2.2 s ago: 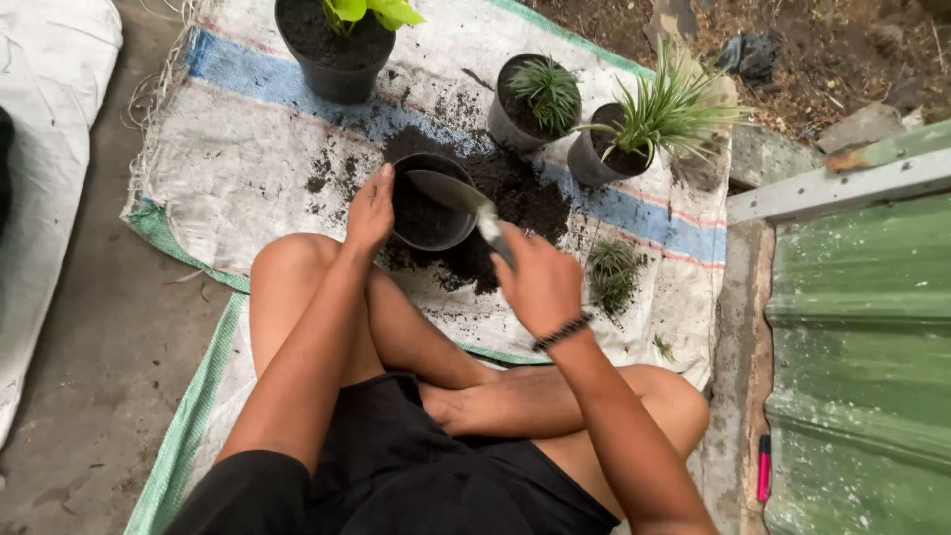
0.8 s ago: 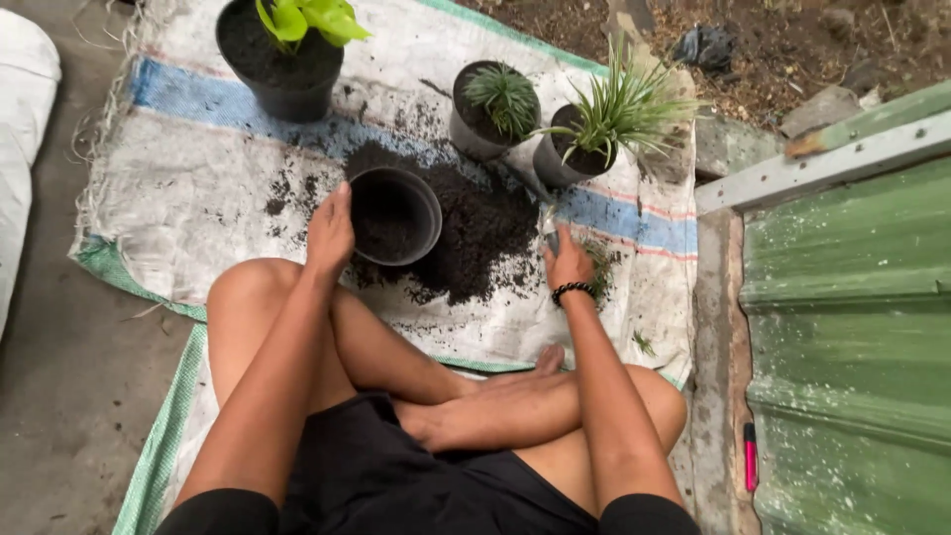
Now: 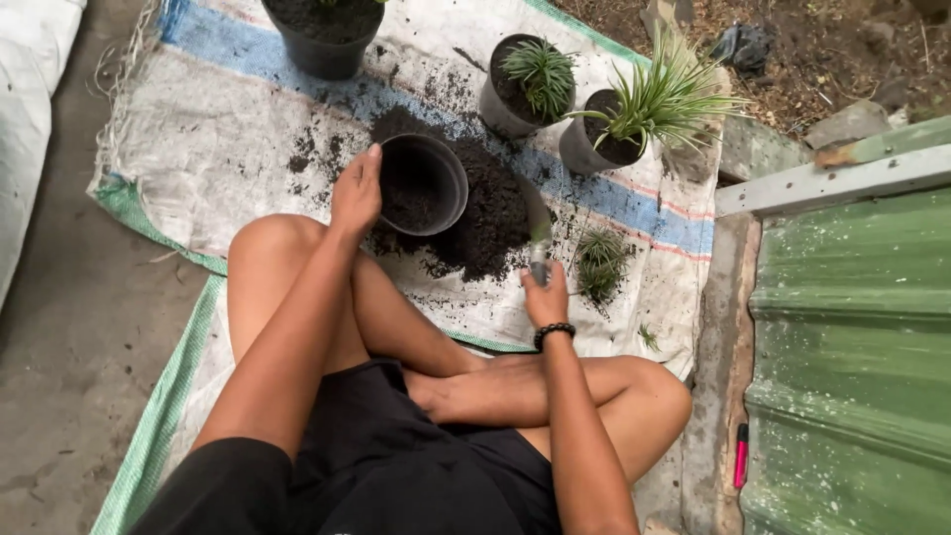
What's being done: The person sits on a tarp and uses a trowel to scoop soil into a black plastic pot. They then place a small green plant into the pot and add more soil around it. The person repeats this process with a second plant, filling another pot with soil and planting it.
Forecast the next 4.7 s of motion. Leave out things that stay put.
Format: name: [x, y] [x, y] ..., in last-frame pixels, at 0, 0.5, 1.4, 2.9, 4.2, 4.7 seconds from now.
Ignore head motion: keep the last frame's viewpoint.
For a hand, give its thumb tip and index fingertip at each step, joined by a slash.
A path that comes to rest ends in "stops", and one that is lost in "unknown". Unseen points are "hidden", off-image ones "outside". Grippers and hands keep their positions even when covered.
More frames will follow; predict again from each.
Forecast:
metal garden trowel: [538, 227] [498, 243] [496, 201] [493, 253] [481, 203] [552, 201]
right hand: [517, 271]/[538, 262] [499, 264]/[503, 268] [547, 219]/[544, 236] [498, 268]/[490, 279] [505, 242]/[520, 244] [557, 240]/[571, 230]

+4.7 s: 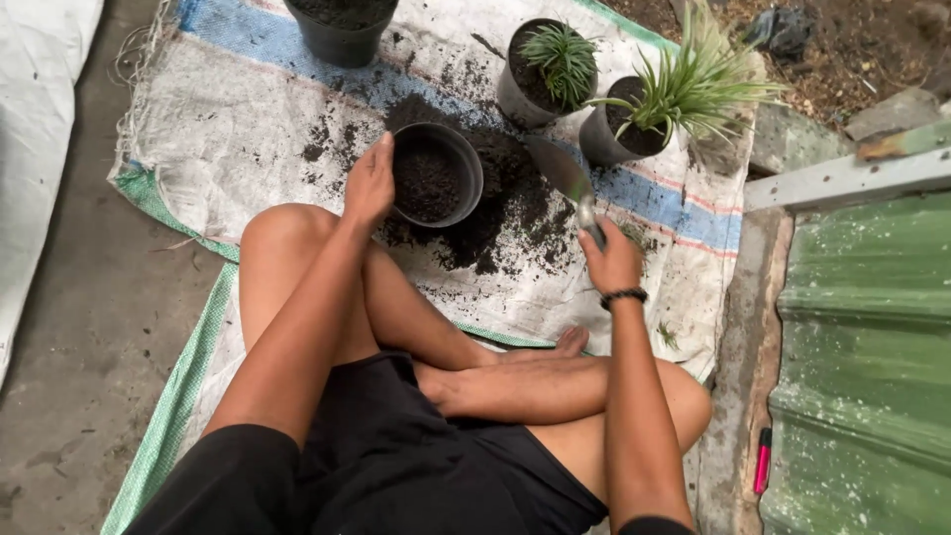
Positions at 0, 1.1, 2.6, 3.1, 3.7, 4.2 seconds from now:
metal garden trowel: [574, 189] [502, 238] [506, 173] [572, 167] [524, 185] [521, 231]
right hand: [578, 231]/[593, 219] [493, 264]/[490, 267] [540, 216]/[547, 208] [580, 217]/[589, 200] [527, 215]/[536, 216] [546, 250]/[541, 250]

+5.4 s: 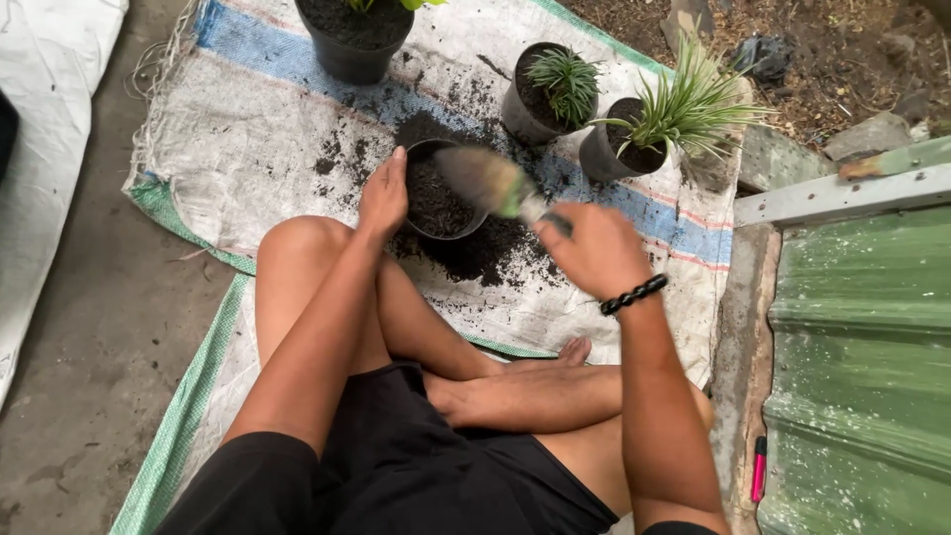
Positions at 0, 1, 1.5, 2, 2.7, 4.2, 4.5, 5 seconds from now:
metal garden trowel: [510, 195] [507, 250] [519, 231] [530, 208] [484, 226] [494, 248] [488, 286] [499, 290]
black plastic pot: [441, 190] [443, 187] [441, 188] [444, 187] [445, 188] [405, 152] stops
left hand: [398, 152]/[402, 162] [404, 151]/[403, 155] [400, 152]/[404, 159] [398, 151]/[406, 159] [396, 151]/[408, 158] [354, 140]/[366, 152] stops
right hand: [545, 228]/[544, 227] [492, 285]/[490, 283] [539, 255]/[535, 256] [577, 228]/[569, 231] [530, 257]/[521, 253] [539, 265]/[540, 272] [542, 291]/[549, 300] [550, 294]/[555, 302]

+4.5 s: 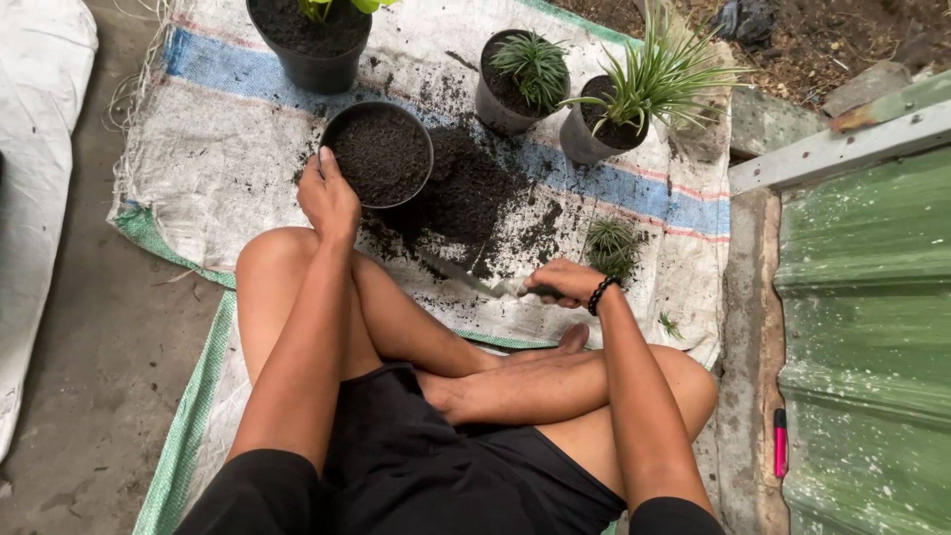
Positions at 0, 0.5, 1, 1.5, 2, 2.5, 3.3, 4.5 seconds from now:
metal garden trowel: [475, 282] [488, 286] [512, 249] [507, 242] [464, 236] [534, 236] [463, 225] [473, 214]
black plastic pot: [377, 155] [380, 157] [384, 162] [405, 185] [410, 188] [421, 201] stops
left hand: [323, 150]/[339, 163] [326, 149]/[342, 164] [329, 152]/[335, 156] [357, 168]/[361, 180] [364, 169]/[371, 180] [371, 167]/[381, 184] stops
right hand: [531, 283]/[538, 291] [539, 285]/[545, 292] [560, 265]/[564, 275] [488, 282]/[498, 279] [456, 255]/[462, 257] [564, 266]/[567, 264] [516, 225]/[515, 236] [517, 242]/[509, 250]

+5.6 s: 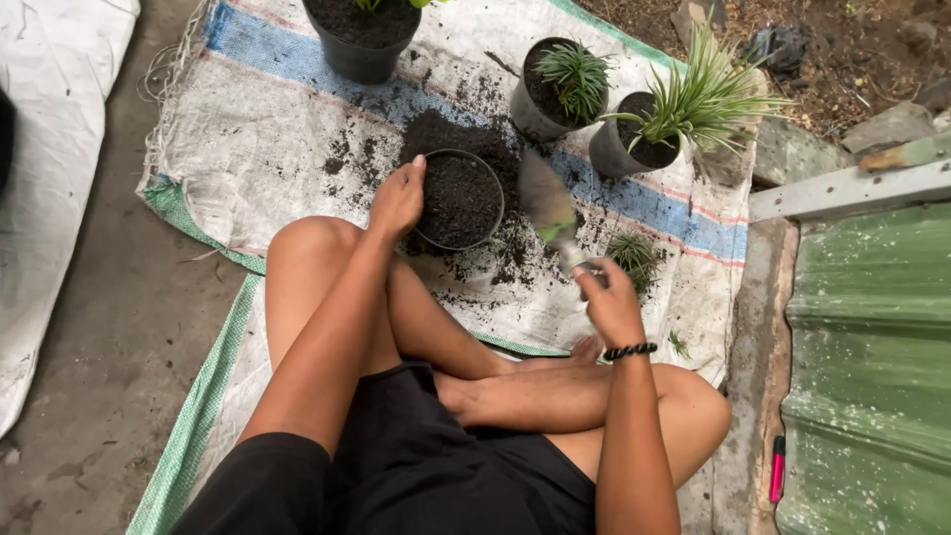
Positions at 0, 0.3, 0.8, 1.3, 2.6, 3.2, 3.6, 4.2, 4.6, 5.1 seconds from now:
metal garden trowel: [556, 226] [570, 213] [486, 230] [549, 224] [472, 215] [490, 224] [558, 208] [510, 181] [524, 221] [528, 214]
left hand: [417, 158]/[414, 171] [407, 164]/[414, 183] [399, 158]/[401, 172] [394, 144]/[394, 165] [395, 139]/[397, 162] [394, 143]/[394, 162] [398, 153]/[391, 167] [398, 152]/[390, 167] [397, 152]/[399, 170] [395, 142]/[402, 167]
right hand: [576, 270]/[578, 266] [566, 244]/[572, 244] [476, 262]/[482, 261] [573, 258]/[572, 258] [504, 251]/[505, 249] [528, 258]/[534, 255] [581, 247]/[587, 243] [515, 209]/[526, 203] [548, 250]/[553, 248] [564, 244]/[568, 238]

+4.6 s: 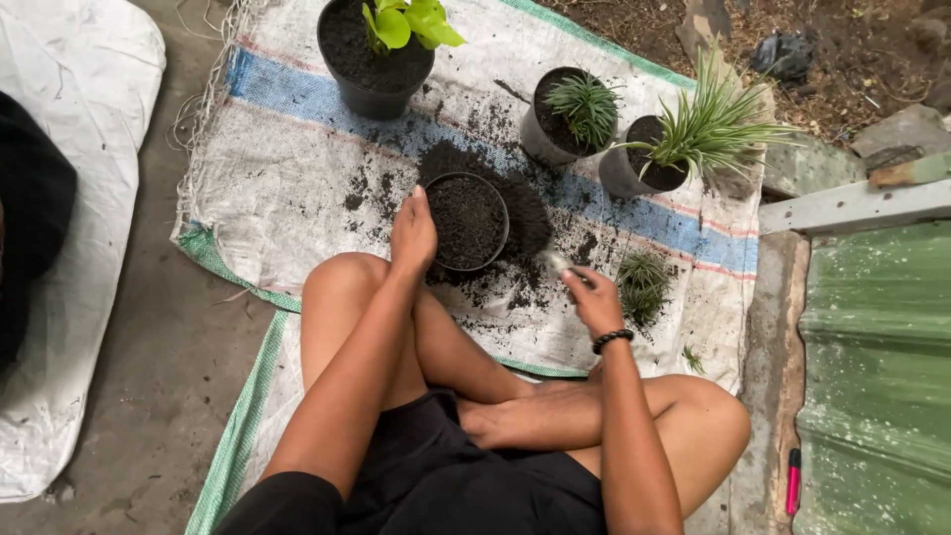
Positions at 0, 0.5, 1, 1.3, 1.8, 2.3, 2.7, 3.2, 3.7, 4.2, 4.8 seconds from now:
metal garden trowel: [539, 245] [545, 243] [505, 242] [522, 243] [514, 238] [523, 234] [543, 225] [573, 206] [463, 246] [478, 244] [481, 243]
left hand: [419, 188]/[419, 201] [418, 180]/[422, 199] [413, 179]/[420, 198] [416, 184]/[419, 199] [415, 184]/[417, 200] [420, 183]/[420, 194] [419, 185]/[420, 196] [415, 186]/[417, 195] [403, 174]/[410, 188] [411, 179]/[413, 188] [405, 172]/[410, 182]
right hand: [563, 273]/[568, 270] [581, 273]/[585, 265] [540, 271]/[549, 259] [562, 266]/[566, 258] [558, 248]/[558, 248] [565, 246]/[571, 240] [585, 242]/[592, 231] [614, 234]/[617, 223] [495, 287]/[492, 280] [511, 276]/[513, 271] [511, 273]/[507, 275]

